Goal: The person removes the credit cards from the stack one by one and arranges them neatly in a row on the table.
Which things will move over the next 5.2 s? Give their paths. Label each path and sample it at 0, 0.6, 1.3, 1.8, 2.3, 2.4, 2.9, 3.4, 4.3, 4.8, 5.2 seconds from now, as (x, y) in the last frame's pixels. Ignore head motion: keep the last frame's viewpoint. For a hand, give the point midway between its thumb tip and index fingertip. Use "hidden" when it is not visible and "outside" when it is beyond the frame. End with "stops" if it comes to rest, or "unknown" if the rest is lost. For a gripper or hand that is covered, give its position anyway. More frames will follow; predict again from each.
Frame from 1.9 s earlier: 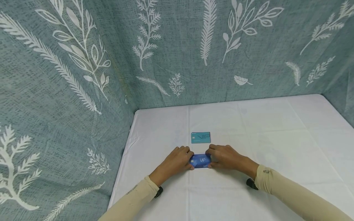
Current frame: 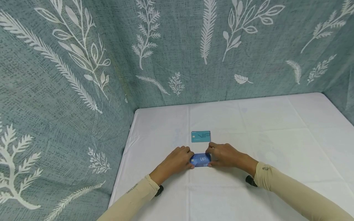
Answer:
left hand: (186, 159) (187, 159) (187, 159) (187, 158) (185, 150) (184, 147) (180, 142) (182, 138) (187, 136) stops
right hand: (199, 158) (199, 158) (199, 158) (199, 157) (200, 146) (200, 143) (200, 137) stops

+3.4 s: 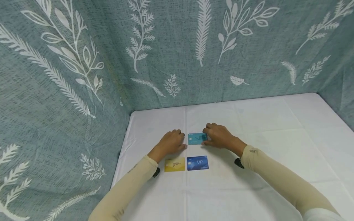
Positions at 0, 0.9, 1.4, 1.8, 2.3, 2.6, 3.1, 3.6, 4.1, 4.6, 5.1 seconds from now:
teal VIP card: (197, 139) (198, 139) (197, 139) (197, 139) (198, 139) (198, 139) (199, 139) (201, 140) (204, 142) (205, 144) (207, 145)
left hand: (179, 140) (184, 138) (185, 139) (185, 138) (185, 138) (185, 138) (186, 139) (187, 141) (189, 143) (191, 144) (193, 145)
right hand: (195, 138) (196, 139) (195, 139) (196, 139) (195, 138) (195, 139) (196, 139) (198, 140) (200, 141) (202, 143) (204, 144)

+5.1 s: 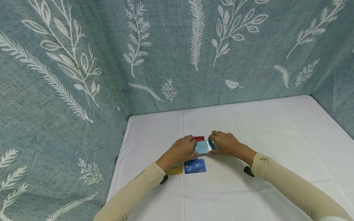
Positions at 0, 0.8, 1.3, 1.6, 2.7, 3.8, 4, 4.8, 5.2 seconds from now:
teal VIP card: (204, 147) (209, 149) (211, 152) (212, 153) (214, 157) (216, 159) stops
left hand: (190, 148) (195, 150) (197, 153) (198, 153) (200, 157) (201, 160) stops
right hand: (201, 146) (206, 149) (208, 151) (209, 152) (211, 156) (213, 158) stops

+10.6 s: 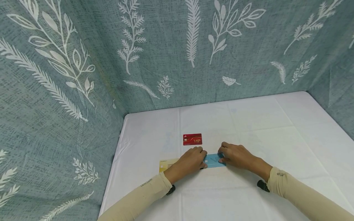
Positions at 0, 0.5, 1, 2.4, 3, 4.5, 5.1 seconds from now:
left hand: (199, 159) (199, 159) (198, 159) (186, 150) (180, 141) stops
right hand: (210, 157) (210, 156) (210, 157) (198, 143) (190, 139) stops

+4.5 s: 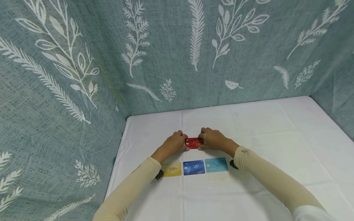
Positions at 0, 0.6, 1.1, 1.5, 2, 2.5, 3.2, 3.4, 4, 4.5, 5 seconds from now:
red VIP card: (194, 143) (194, 143) (195, 143) (196, 143) (198, 143) (201, 144) (204, 146) (205, 146) (207, 148) (210, 150) (214, 150)
left hand: (181, 143) (181, 142) (181, 143) (182, 143) (185, 143) (187, 145) (190, 147) (190, 147) (193, 149) (196, 150) (199, 150)
right hand: (191, 143) (191, 143) (191, 143) (192, 143) (195, 142) (197, 143) (200, 145) (201, 146) (203, 148) (206, 149) (210, 150)

